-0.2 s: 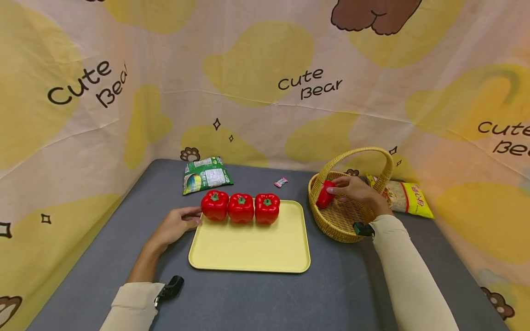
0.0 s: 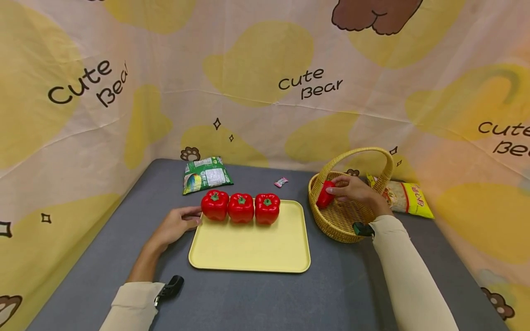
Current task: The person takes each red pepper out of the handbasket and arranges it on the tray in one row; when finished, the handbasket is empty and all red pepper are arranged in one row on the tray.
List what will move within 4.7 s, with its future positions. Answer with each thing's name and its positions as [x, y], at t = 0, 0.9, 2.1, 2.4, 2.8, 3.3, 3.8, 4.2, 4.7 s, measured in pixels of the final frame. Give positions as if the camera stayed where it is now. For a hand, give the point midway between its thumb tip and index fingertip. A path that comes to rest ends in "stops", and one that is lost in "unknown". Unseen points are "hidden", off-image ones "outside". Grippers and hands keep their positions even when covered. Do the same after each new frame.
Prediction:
red bell pepper: [326, 193] [334, 192] [336, 206] [317, 209] [301, 209] [295, 210] stops
right hand: [326, 187] [336, 186] [337, 203] [317, 207] [301, 209] [295, 209] stops

